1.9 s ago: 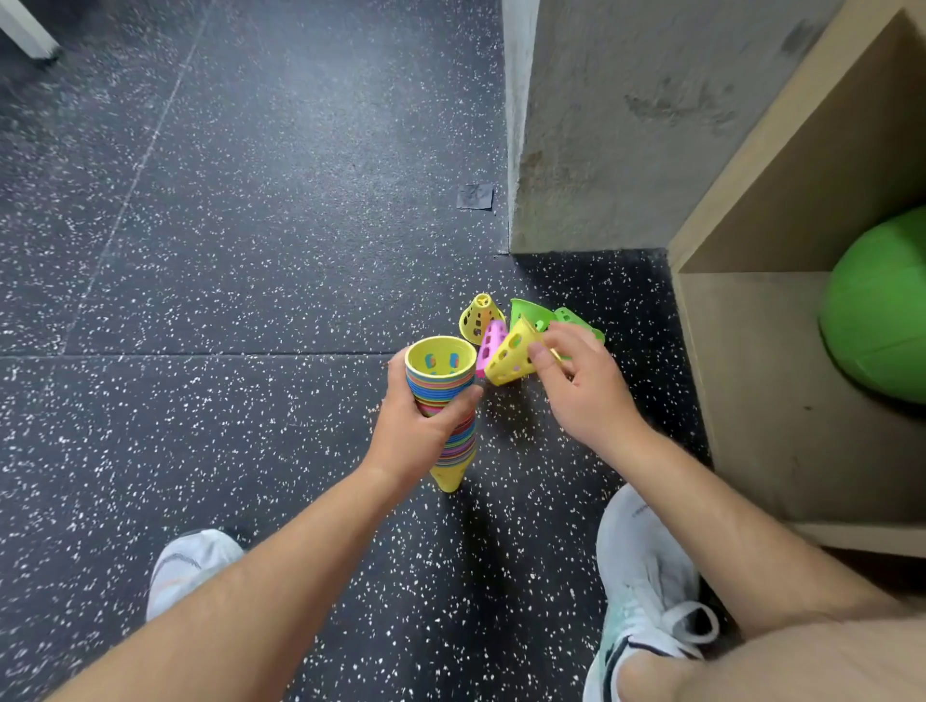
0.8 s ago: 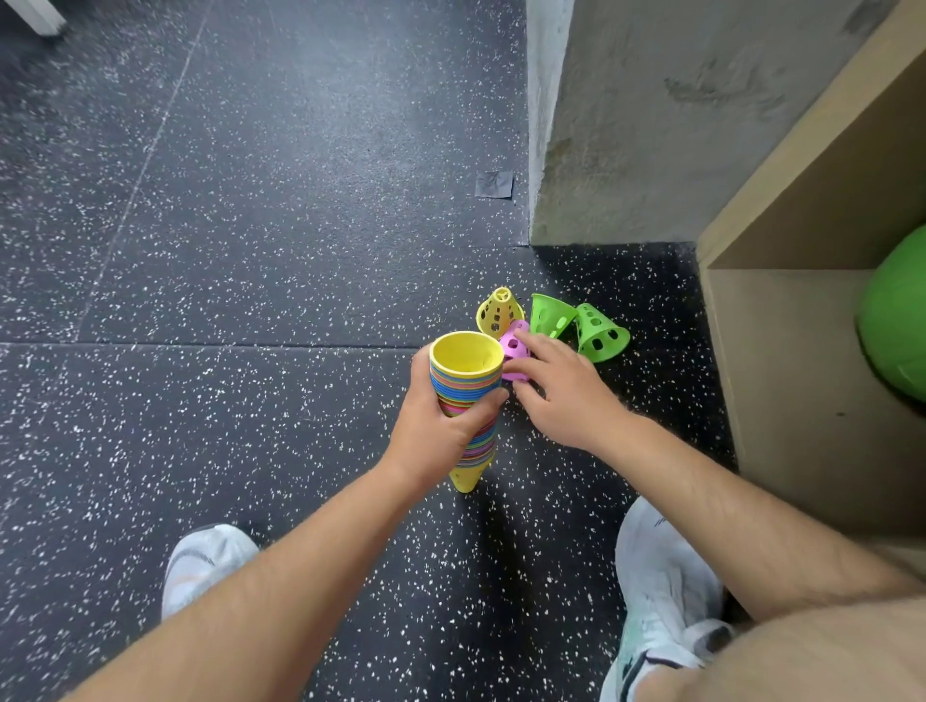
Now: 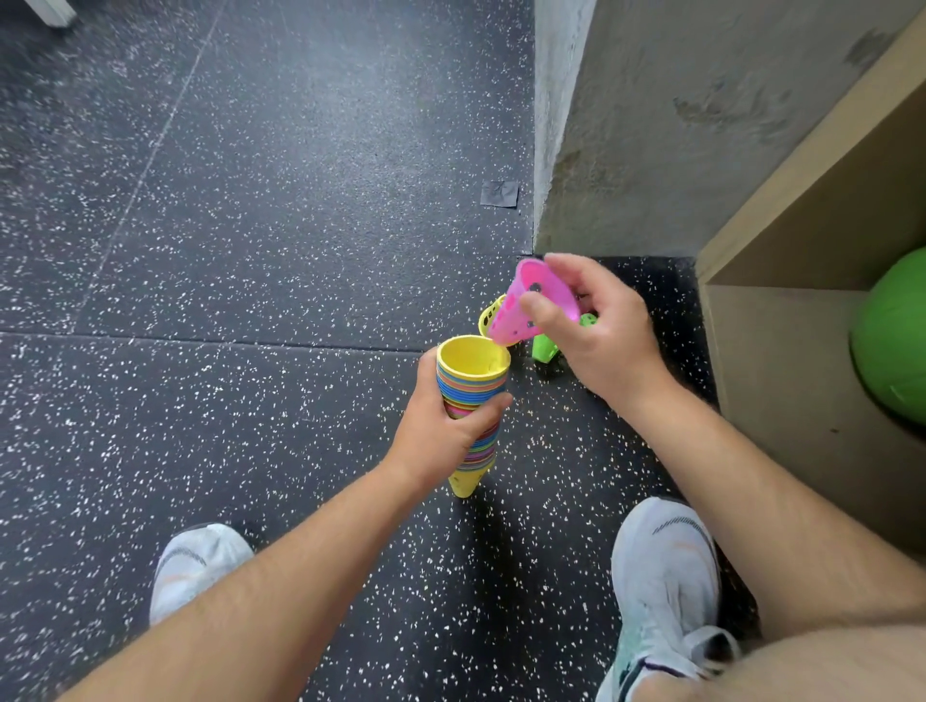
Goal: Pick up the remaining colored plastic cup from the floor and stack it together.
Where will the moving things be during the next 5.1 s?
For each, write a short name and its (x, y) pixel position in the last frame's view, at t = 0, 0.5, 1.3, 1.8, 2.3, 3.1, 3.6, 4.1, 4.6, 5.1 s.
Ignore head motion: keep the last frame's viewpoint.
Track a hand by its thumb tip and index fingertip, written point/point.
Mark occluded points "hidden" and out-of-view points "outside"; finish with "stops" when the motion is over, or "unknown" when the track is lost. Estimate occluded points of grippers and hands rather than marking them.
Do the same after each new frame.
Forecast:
yellow-tipped stack of colored cups: (470, 414) (471, 407) (462, 401) (464, 406) (482, 415) (489, 408) (486, 408) (500, 413) stops
pink perforated plastic cup: (530, 302) (473, 346) (457, 339) (462, 342) (488, 353) hidden hidden hidden hidden hidden
yellow perforated plastic cup: (492, 317) (492, 317) (495, 336) (526, 357) (529, 300) (497, 349) (490, 344) hidden hidden hidden
green perforated plastic cup: (546, 347) (546, 347) (546, 347) (546, 347) (546, 347) (552, 331) (555, 290) (511, 347) stops
green perforated plastic cup: (587, 321) (587, 321) (587, 321) (587, 321) (587, 321) (587, 321) (587, 321) (587, 321) (560, 336) (595, 300)
left hand: (506, 399)/(467, 355) (504, 392)/(469, 351) (490, 384)/(454, 349) (496, 388)/(457, 350) (519, 400)/(485, 353) (527, 397)/(490, 353) (521, 391)/(487, 350) (541, 404)/(502, 353) stops
right hand: (528, 297)/(538, 266) (488, 312)/(483, 295) (495, 360)/(506, 338) (519, 367)/(530, 363) (562, 302)/(554, 308) (557, 325)/(565, 300) (581, 276)/(577, 287) (522, 358)/(512, 344) (561, 366)/(556, 347) (562, 318)/(604, 277)

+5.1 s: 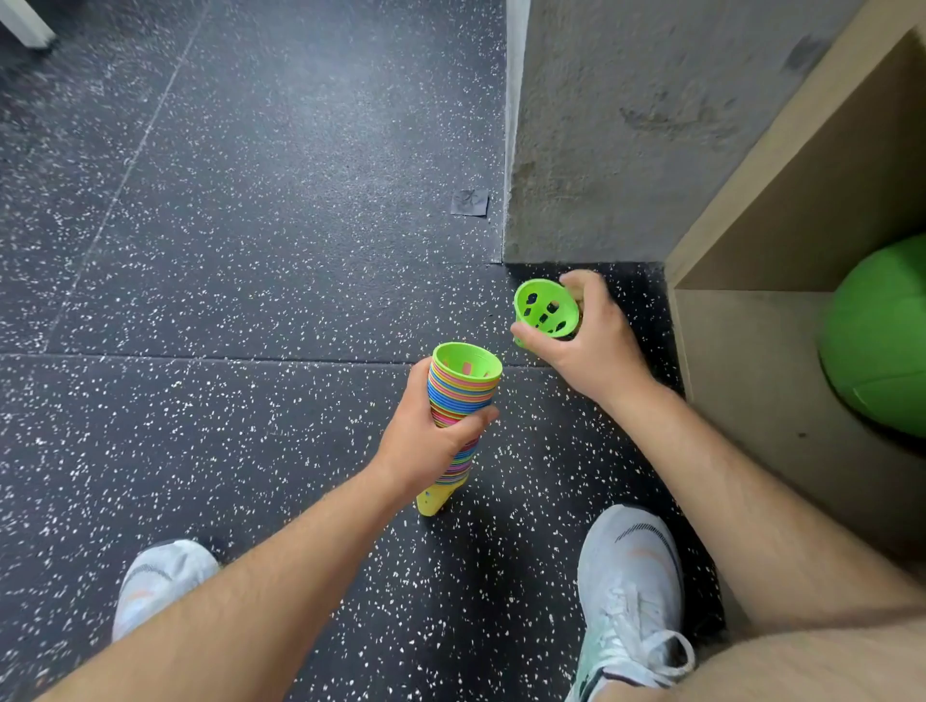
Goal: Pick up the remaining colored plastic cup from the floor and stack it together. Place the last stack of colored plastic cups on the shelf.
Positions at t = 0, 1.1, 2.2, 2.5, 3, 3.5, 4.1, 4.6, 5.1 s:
green perforated plastic cup: (544, 311) (480, 370) hidden hidden hidden hidden hidden hidden hidden
left hand: (493, 413)/(460, 370) (446, 516)/(440, 484) unknown
right hand: (515, 329)/(559, 286) (457, 401)/(464, 346) unknown

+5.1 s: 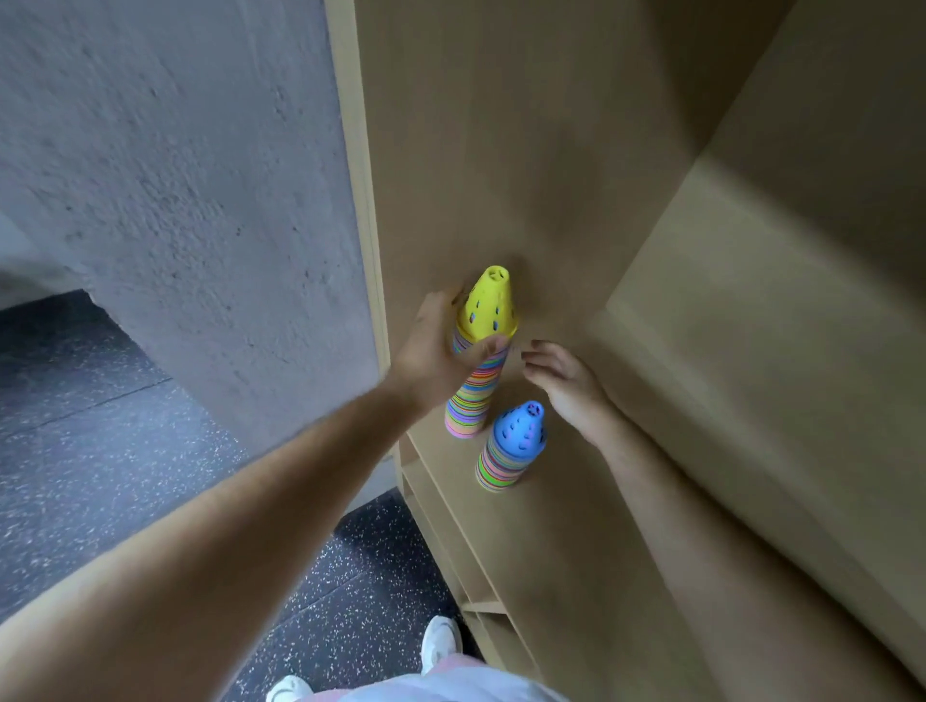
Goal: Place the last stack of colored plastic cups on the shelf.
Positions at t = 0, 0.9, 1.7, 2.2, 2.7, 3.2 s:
blue-tipped stack of colored cups: (511, 447) (515, 445) (570, 384) (570, 85) (509, 215) (506, 211)
left hand: (502, 341)/(471, 293) (523, 445)/(507, 413) (586, 367)/(574, 327) outside (546, 152)/(516, 120) (544, 157)/(516, 122)
right hand: (530, 383)/(531, 359) (479, 487)/(502, 465) (521, 461)/(549, 428) (491, 271)/(524, 228) (470, 328)/(495, 304) (468, 331)/(493, 300)

